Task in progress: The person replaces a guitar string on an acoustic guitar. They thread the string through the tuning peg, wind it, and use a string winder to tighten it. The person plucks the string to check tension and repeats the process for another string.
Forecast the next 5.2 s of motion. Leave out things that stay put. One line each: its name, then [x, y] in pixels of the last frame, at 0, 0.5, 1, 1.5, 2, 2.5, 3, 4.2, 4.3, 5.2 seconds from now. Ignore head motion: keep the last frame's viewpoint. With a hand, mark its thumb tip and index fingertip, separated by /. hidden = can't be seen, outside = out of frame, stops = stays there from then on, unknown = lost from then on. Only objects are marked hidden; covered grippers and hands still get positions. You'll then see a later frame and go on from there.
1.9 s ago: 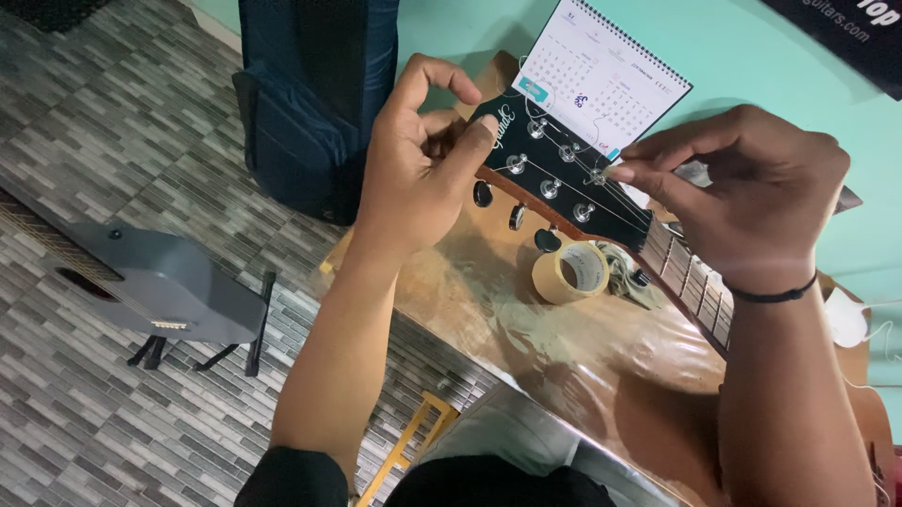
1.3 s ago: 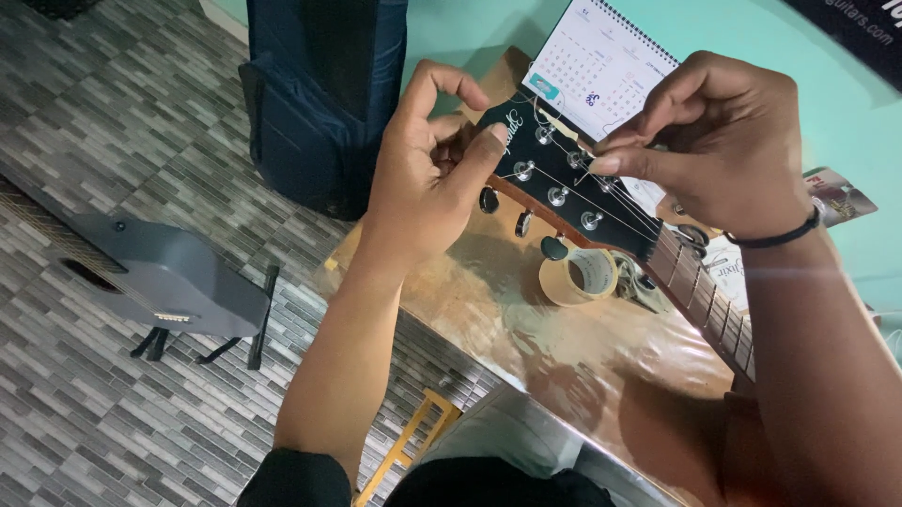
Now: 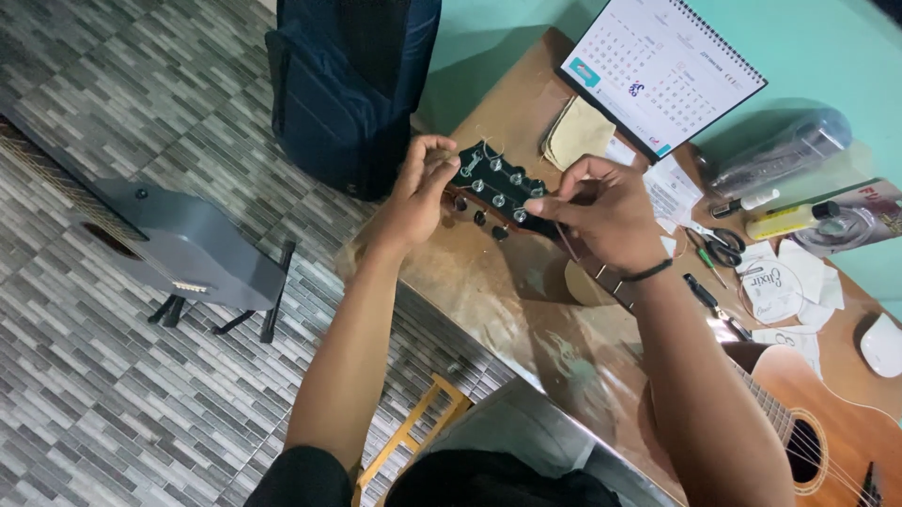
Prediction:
brown acoustic guitar: [676, 335] [755, 352] [789, 374] [797, 377] [798, 373] [792, 374] [798, 378] [800, 370] [801, 370] [826, 374]
thin metal guitar string: [564, 237] [653, 240] [692, 245] [688, 247] [686, 246] [679, 251] [680, 254] [670, 244] [666, 243] [663, 232]
left hand: [453, 156]/[448, 144] [526, 208]/[529, 185] [573, 212]/[551, 224] [555, 218]/[560, 199] [556, 209]/[558, 194] [565, 224]/[577, 207] [556, 209]/[569, 211] [570, 220]/[547, 195] [568, 210]/[543, 191] [557, 210]/[544, 184]
right hand: [526, 210]/[559, 203] [616, 182]/[668, 185] [653, 181]/[718, 185] [651, 181]/[720, 191] [652, 186]/[722, 193] [642, 185]/[712, 198] [642, 185]/[715, 203] [635, 185]/[701, 195] [633, 185]/[696, 193] [626, 174]/[681, 189]

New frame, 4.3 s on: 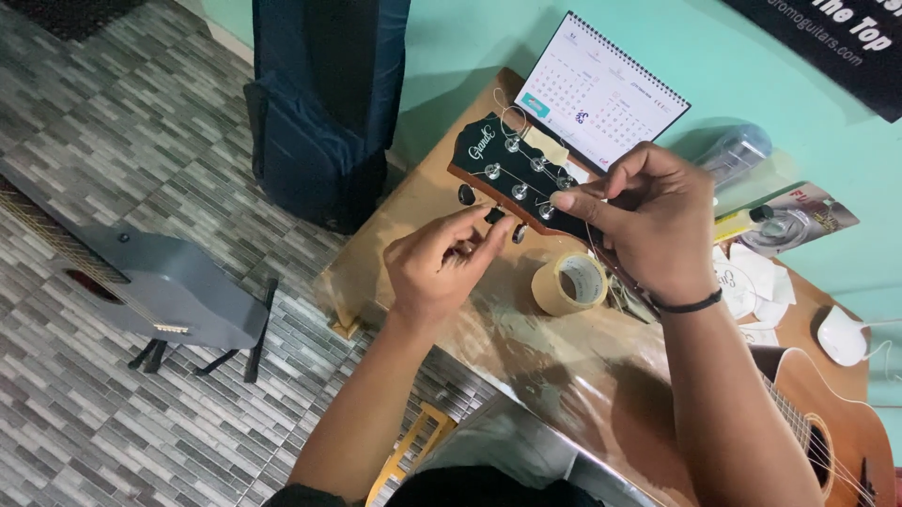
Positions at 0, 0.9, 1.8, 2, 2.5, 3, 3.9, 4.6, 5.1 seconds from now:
brown acoustic guitar: [712, 345] [732, 346] [751, 359] [744, 359] [733, 352] [727, 353] [761, 360] stops
thin metal guitar string: [593, 245] [589, 236] [590, 235] [589, 236] [585, 234] [585, 235] [611, 238] [605, 238] [600, 238]
left hand: [508, 223]/[482, 207] [498, 223]/[483, 201] [477, 209]/[493, 197] [470, 209]/[495, 208] [491, 214]/[488, 207] [457, 153]/[460, 164] [476, 155]/[479, 151] [471, 158]/[474, 155] [469, 159]/[474, 164]
right hand: [560, 197]/[611, 201] [552, 189]/[599, 198] [554, 189]/[599, 198] [556, 187]/[600, 199] [550, 188]/[599, 201] [553, 184]/[598, 197] [574, 173]/[633, 197] [572, 179]/[630, 195] [565, 178]/[623, 197]

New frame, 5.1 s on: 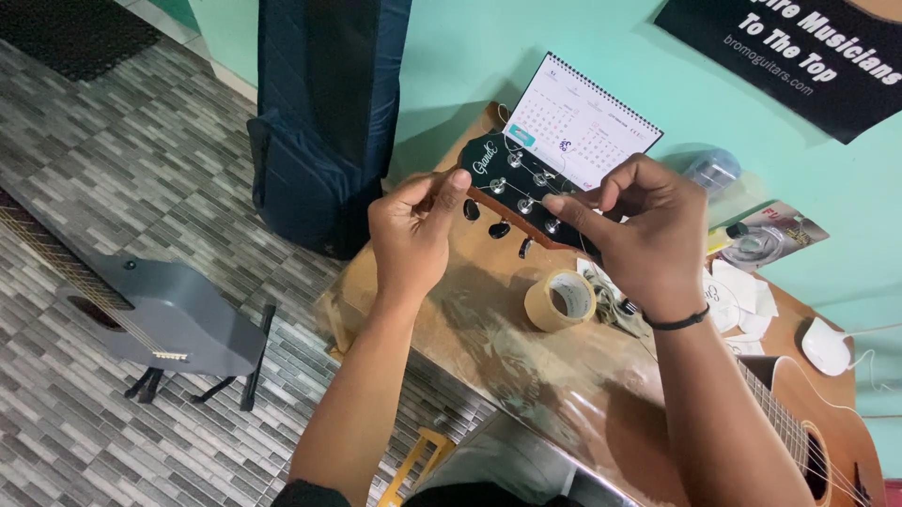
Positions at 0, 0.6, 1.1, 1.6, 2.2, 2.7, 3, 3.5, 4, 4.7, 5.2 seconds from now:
brown acoustic guitar: [730, 355] [728, 355] [728, 355] [724, 357] [725, 358] [723, 359] [709, 358] [658, 359] [645, 362] [652, 370] [652, 370]
thin metal guitar string: [586, 251] [587, 253] [586, 253] [578, 253] [579, 253] [571, 253] [544, 248] [473, 234] [459, 241] [453, 242] [448, 238]
left hand: [466, 183]/[471, 187] [462, 183]/[469, 179] [463, 184]/[469, 182] [463, 188]/[467, 188] [455, 187]/[457, 211] [460, 191]/[463, 193] [447, 193]/[453, 194] [419, 215]/[417, 220] [404, 227]/[405, 234] [434, 250]/[432, 243] [430, 254]/[433, 238]
right hand: [553, 198]/[604, 214] [555, 201]/[609, 214] [554, 201]/[607, 214] [544, 204]/[594, 216] [544, 206]/[598, 225] [531, 202]/[580, 221] [521, 212]/[552, 212] [474, 233]/[486, 229] [458, 244]/[472, 238] [465, 245]/[465, 236] [467, 248]/[458, 232]

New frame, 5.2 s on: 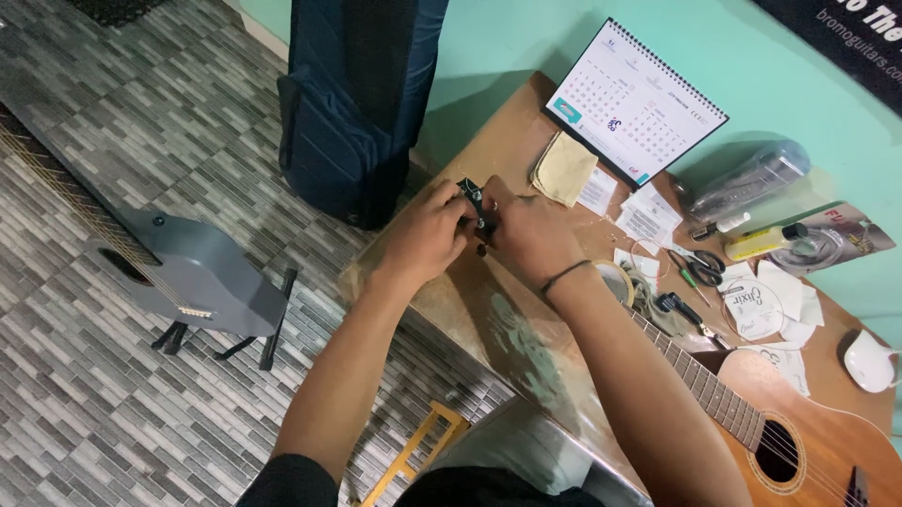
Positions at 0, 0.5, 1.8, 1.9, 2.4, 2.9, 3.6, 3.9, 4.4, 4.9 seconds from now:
thin metal guitar string: [483, 217] [480, 218] [647, 340] [710, 392] [704, 383] [726, 389] [744, 410] [690, 365] [578, 274] [515, 233]
left hand: [463, 233]/[466, 216] [467, 231]/[462, 219] [556, 269]/[556, 257] [653, 342]/[648, 338] [809, 488]/[801, 478] [827, 492]/[819, 485] [724, 397]/[719, 393] [672, 352]/[661, 349] [562, 264]/[551, 262] [481, 224]/[478, 220]
right hand: [503, 229]/[494, 212] [495, 224]/[488, 216] [749, 434]/[757, 420] [789, 468]/[797, 458] outside outside [767, 439]/[775, 435] [707, 390]/[717, 387] [587, 287]/[597, 284] [538, 242]/[542, 244]

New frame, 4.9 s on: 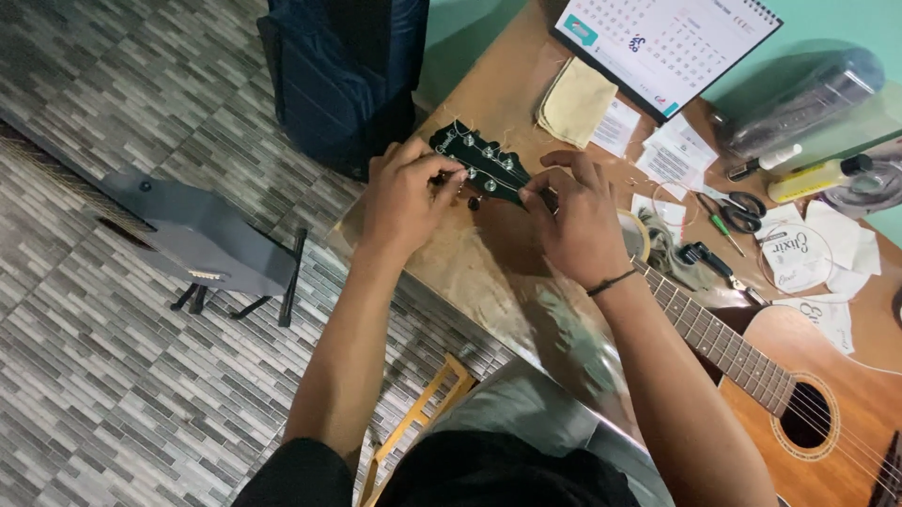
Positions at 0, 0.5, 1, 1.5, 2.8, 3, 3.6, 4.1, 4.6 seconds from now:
thin metal guitar string: [499, 184] [442, 171] [446, 174] [450, 175] [442, 181] [443, 182] [667, 266] [732, 271] [662, 231]
left hand: [459, 176]/[456, 171] [459, 174]/[449, 176] [461, 179]/[449, 181] [462, 181]/[451, 179] [457, 178]/[450, 174] [457, 176]/[452, 171] [477, 162]/[476, 155] [513, 172]/[510, 166] [524, 188]/[522, 185]
right hand: [526, 193]/[532, 195] [504, 185]/[508, 184] [501, 188]/[499, 183] [485, 185]/[486, 177] [477, 179]/[476, 178] [487, 196]/[487, 172] [621, 279]/[648, 244] [621, 257]/[650, 229] [576, 211]/[585, 191]

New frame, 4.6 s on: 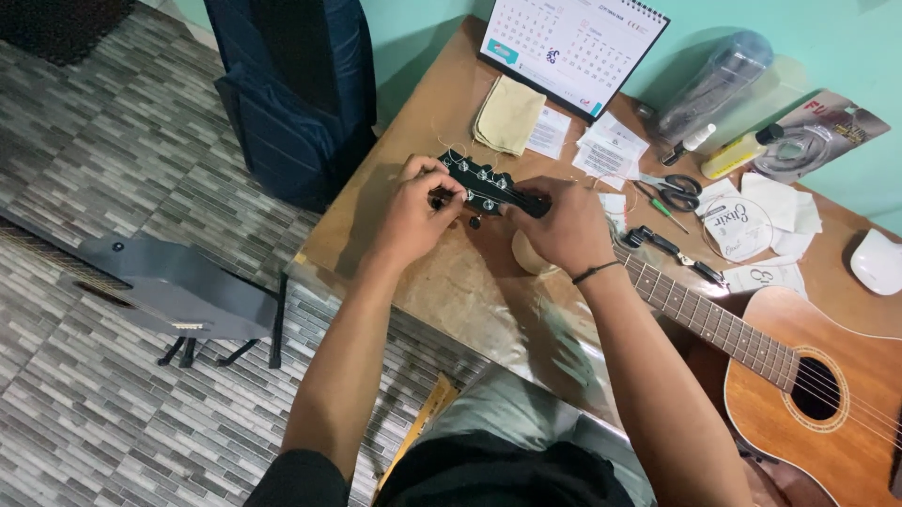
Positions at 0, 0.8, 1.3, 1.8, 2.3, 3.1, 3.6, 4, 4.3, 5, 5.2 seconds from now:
black string winder: [671, 252] [671, 252] [661, 246] [686, 215] [606, 320] [436, 271] [441, 262] [446, 268] [430, 279] stops
thin metal guitar string: [500, 204] [621, 264] [708, 298] [658, 280] [511, 255] stops
left hand: [459, 197]/[456, 194] [459, 201]/[454, 198] [464, 203]/[459, 200] [459, 200]/[456, 193] [449, 202]/[418, 156] [446, 198]/[431, 159] stops
right hand: [510, 210]/[517, 192] [625, 299]/[634, 253] [670, 260]/[676, 238] [676, 236]/[690, 219] [614, 285]/[607, 264] [455, 237]/[439, 232] [453, 226]/[440, 232] [468, 233]/[453, 231] [452, 239]/[437, 244] [448, 233]/[439, 227] [453, 234]/[440, 229]

